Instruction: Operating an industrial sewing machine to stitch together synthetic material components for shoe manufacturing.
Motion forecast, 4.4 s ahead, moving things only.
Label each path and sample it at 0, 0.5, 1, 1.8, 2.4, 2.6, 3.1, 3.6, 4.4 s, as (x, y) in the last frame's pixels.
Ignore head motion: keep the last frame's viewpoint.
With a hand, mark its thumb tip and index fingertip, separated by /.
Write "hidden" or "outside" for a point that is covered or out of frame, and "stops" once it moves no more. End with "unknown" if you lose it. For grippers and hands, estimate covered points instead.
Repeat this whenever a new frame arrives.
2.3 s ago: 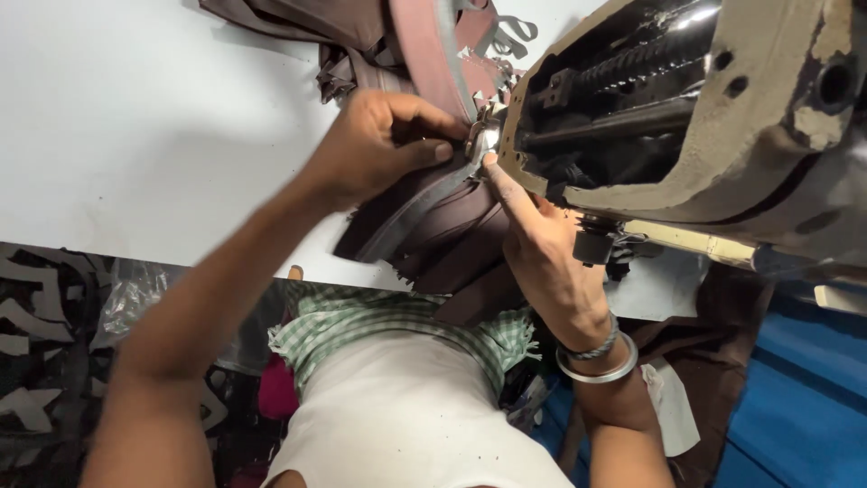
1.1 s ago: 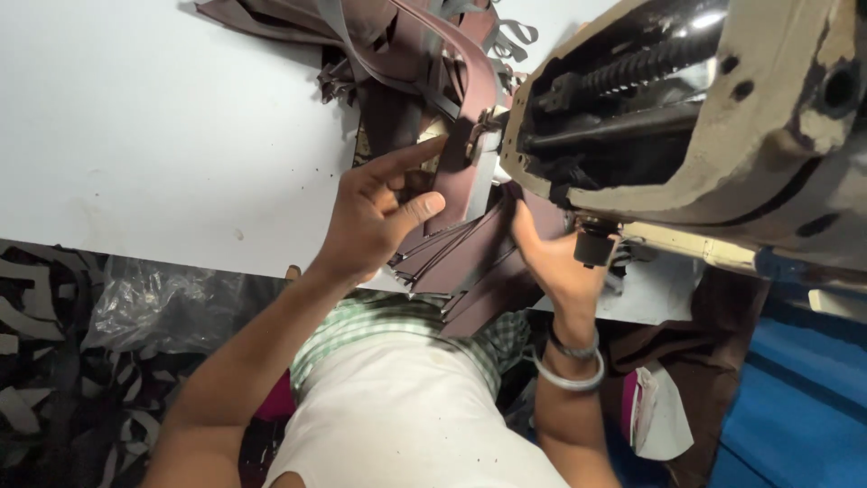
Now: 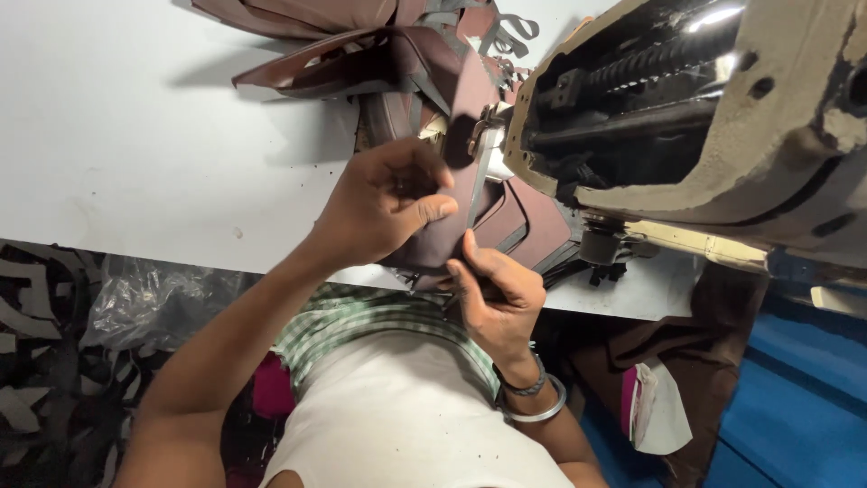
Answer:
maroon strip with grey edging: (440, 241) (463, 179) (457, 155) (462, 117) (504, 34) (503, 27) (492, 19) hidden hidden
maroon strip with grey edging: hidden hidden hidden hidden (474, 275) (458, 274) (441, 251) (450, 208) (459, 148)
left hand: (451, 205)/(441, 187) (456, 162)/(457, 135) (457, 152)/(462, 129) (444, 257)/(434, 192) (453, 175)/(451, 113) (452, 154)/(451, 95) (458, 161)/(446, 102) (443, 206)/(441, 189) (462, 169)/(461, 149)
right hand: (452, 264)/(461, 238) (480, 208)/(480, 183) (521, 204)/(498, 155) (497, 197)/(508, 184) (469, 278)/(509, 228) (454, 261)/(484, 209) (444, 254)/(466, 216) (467, 230)/(465, 209) (503, 206)/(495, 159)

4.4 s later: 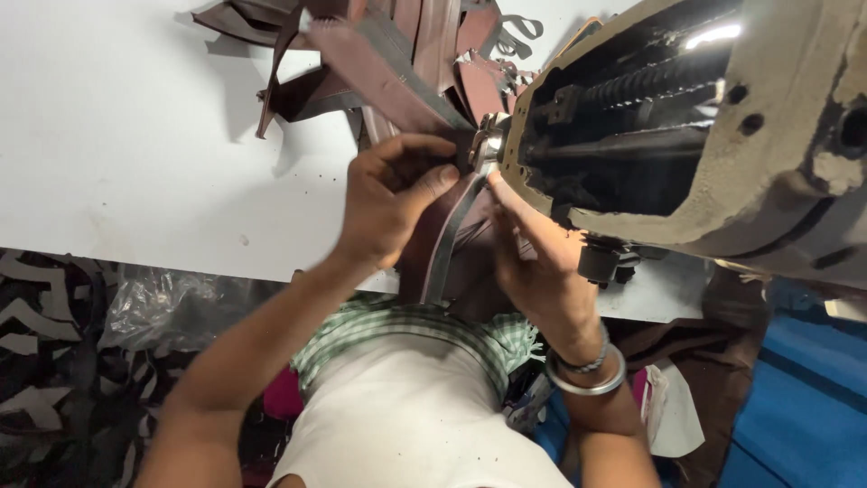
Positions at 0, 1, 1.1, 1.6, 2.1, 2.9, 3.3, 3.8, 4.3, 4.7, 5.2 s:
maroon strip with grey edging: (454, 163) (461, 102) (463, 96) (472, 62) hidden hidden hidden hidden hidden hidden hidden
maroon strip with grey edging: hidden hidden (524, 284) (451, 287) (437, 256) (452, 174) (453, 160) (458, 117) (478, 78) (484, 67) hidden
maroon strip with grey edging: hidden hidden hidden hidden hidden hidden hidden hidden (479, 293) (442, 294) (436, 265)
left hand: (458, 183)/(457, 162) (436, 229)/(433, 178) (438, 213)/(436, 160) (450, 173)/(444, 119) (441, 234)/(431, 219) (454, 157)/(455, 135) (445, 198)/(435, 176) (436, 261)/(425, 199) (444, 185)/(444, 122) (450, 177)/(445, 116) (438, 244)/(429, 237)
right hand: (499, 220)/(489, 176) (533, 223)/(540, 202) (519, 257)/(568, 233) (453, 253)/(477, 210) (451, 272)/(456, 252) (517, 220)/(486, 176) (443, 258)/(465, 222) (553, 201)/(559, 186) (482, 284)/(517, 246) (450, 262)/(474, 219) (452, 276)/(461, 246)

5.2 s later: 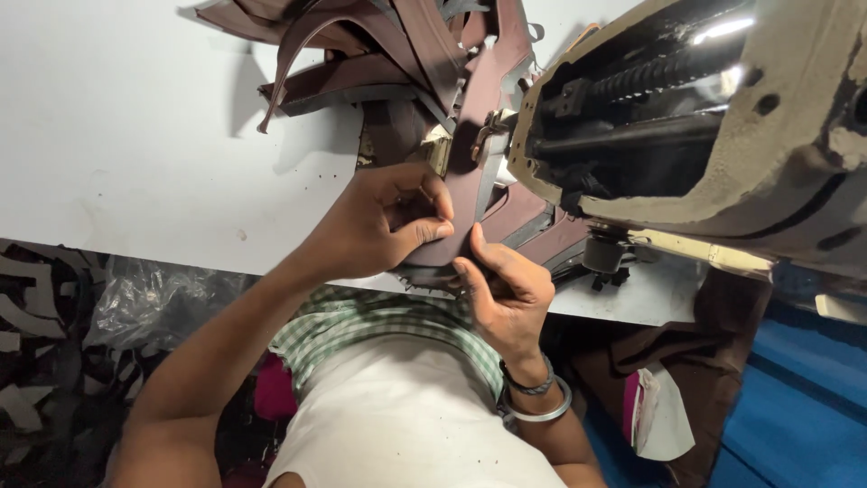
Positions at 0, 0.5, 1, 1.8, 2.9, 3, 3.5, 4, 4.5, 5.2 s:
maroon strip with grey edging: (447, 244) (464, 167) (465, 145) (482, 97) (509, 39) (509, 39) (509, 39) hidden hidden hidden
maroon strip with grey edging: hidden hidden hidden hidden (458, 304) (455, 297) (442, 252) (457, 168) (471, 142) (471, 94)
left hand: (447, 227)/(439, 219) (467, 150)/(470, 127) (464, 167)/(456, 151) (442, 235)/(435, 184) (452, 244)/(450, 207) (456, 223)/(456, 182) (452, 207)/(446, 199) (458, 149)/(465, 126) (462, 176)/(464, 152) (442, 253)/(431, 190)
right hand: (459, 261)/(469, 231) (497, 203)/(491, 176) (489, 210)/(498, 166) (576, 212)/(594, 199) (459, 281)/(482, 239) (459, 264)/(485, 220) (456, 265)/(470, 239) (491, 205)/(485, 182) (506, 206)/(504, 166) (547, 193)/(557, 203)

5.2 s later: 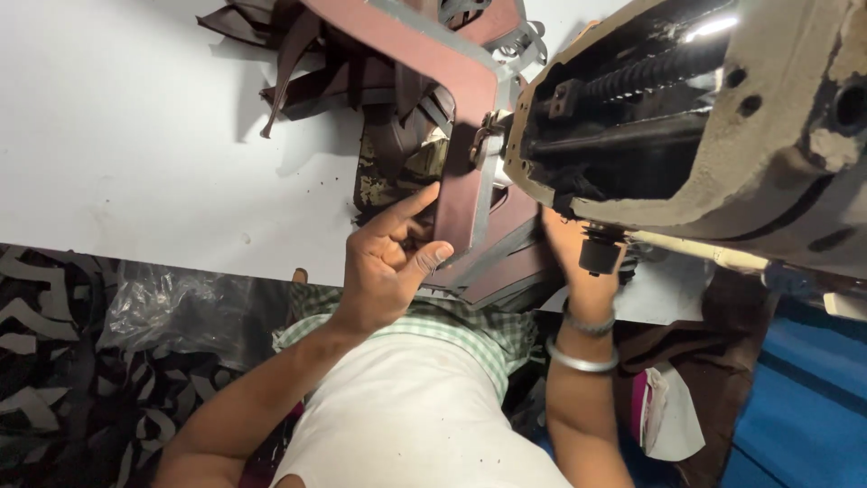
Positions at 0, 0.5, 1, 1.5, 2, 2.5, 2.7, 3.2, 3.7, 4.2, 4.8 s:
maroon strip with grey edging: (470, 88) (494, 49) (499, 52) (499, 52) hidden hidden hidden hidden hidden hidden hidden
maroon strip with grey edging: hidden (533, 280) (462, 280) (448, 265) (455, 225) (462, 163) (462, 155) (460, 142) (474, 86) (493, 47) (483, 39)
maroon strip with grey edging: hidden hidden hidden hidden hidden hidden hidden hidden hidden (504, 278) (439, 271)
left hand: (446, 248)/(434, 187) (456, 179)/(455, 119) (455, 229)/(452, 210) (462, 172)/(465, 143) (448, 215)/(451, 199) (465, 145)/(473, 125) (461, 156)/(468, 133) (449, 216)/(436, 165) (446, 241)/(440, 182) (457, 177)/(454, 118) (455, 178)/(444, 125)
right hand: (551, 189)/(560, 199) (550, 232)/(572, 221) (466, 265)/(488, 223) (457, 247)/(478, 210) (475, 243)/(475, 220) (507, 208)/(490, 176) (535, 214)/(502, 158) (446, 265)/(463, 235) (636, 211)/(622, 208) (517, 255)/(548, 229) (451, 252)/(473, 215)

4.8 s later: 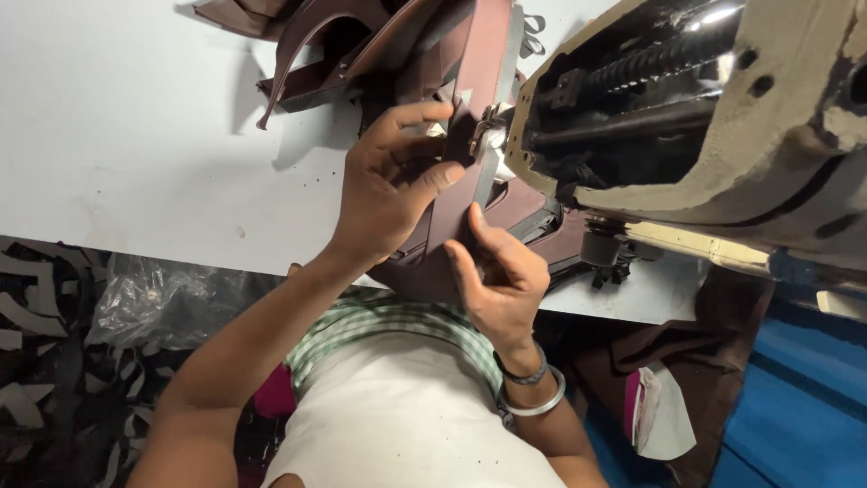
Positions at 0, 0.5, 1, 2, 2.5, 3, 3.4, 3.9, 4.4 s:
maroon strip with grey edging: (442, 260) (449, 228) (467, 157) (476, 105) (493, 61) (469, 58) (480, 49) (480, 49) hidden
maroon strip with grey edging: hidden hidden hidden hidden hidden (511, 246) (461, 283) (439, 264) (454, 220)
left hand: (457, 169)/(446, 114) (443, 212)/(440, 205) (468, 137)/(471, 118) (447, 252)/(433, 187) (451, 188)/(452, 127) (434, 212)/(421, 180) (450, 206)/(440, 168) (445, 179)/(448, 150) (447, 208)/(448, 190)
right hand: (450, 245)/(474, 207) (462, 248)/(463, 226) (505, 205)/(492, 175) (517, 219)/(525, 210) (570, 214)/(606, 206) (513, 246)/(527, 248) (469, 247)/(488, 211) (445, 264)/(467, 221) (466, 240)/(464, 224)

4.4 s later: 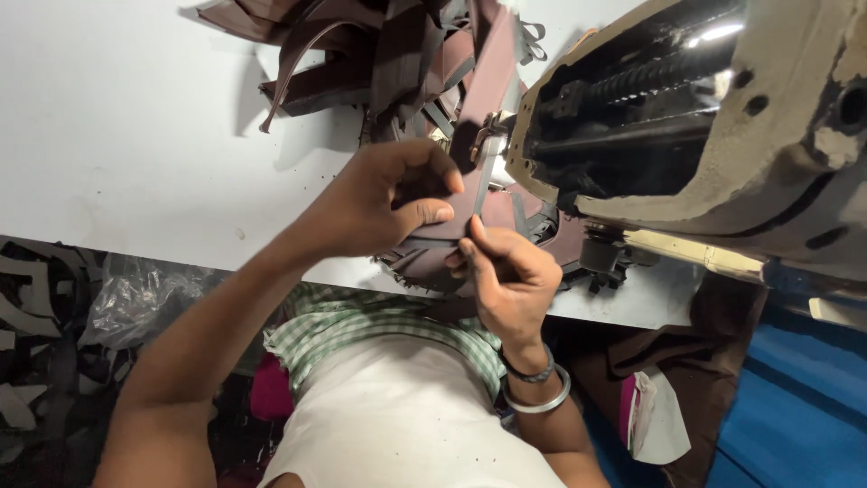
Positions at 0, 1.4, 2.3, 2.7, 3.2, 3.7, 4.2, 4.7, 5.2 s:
maroon strip with grey edging: (454, 224) (462, 131) (494, 42) (501, 42) hidden hidden hidden hidden hidden
maroon strip with grey edging: hidden hidden (459, 279) (441, 258) (452, 218) (456, 157) (454, 150) (465, 104) (509, 25)
left hand: (447, 211)/(448, 194) (442, 268)/(430, 202) (445, 156)/(449, 107) (455, 173)/(443, 104) (446, 204)/(447, 190) (460, 143)/(464, 125) (448, 181)/(440, 156) (434, 246)/(426, 190) (448, 177)/(447, 124)
right hand: (465, 244)/(463, 227) (486, 242)/(513, 210) (466, 232)/(482, 197) (450, 242)/(472, 205) (466, 239)/(468, 214) (510, 204)/(491, 165) (441, 233)/(468, 190) (441, 274)/(451, 253) (485, 252)/(490, 233)

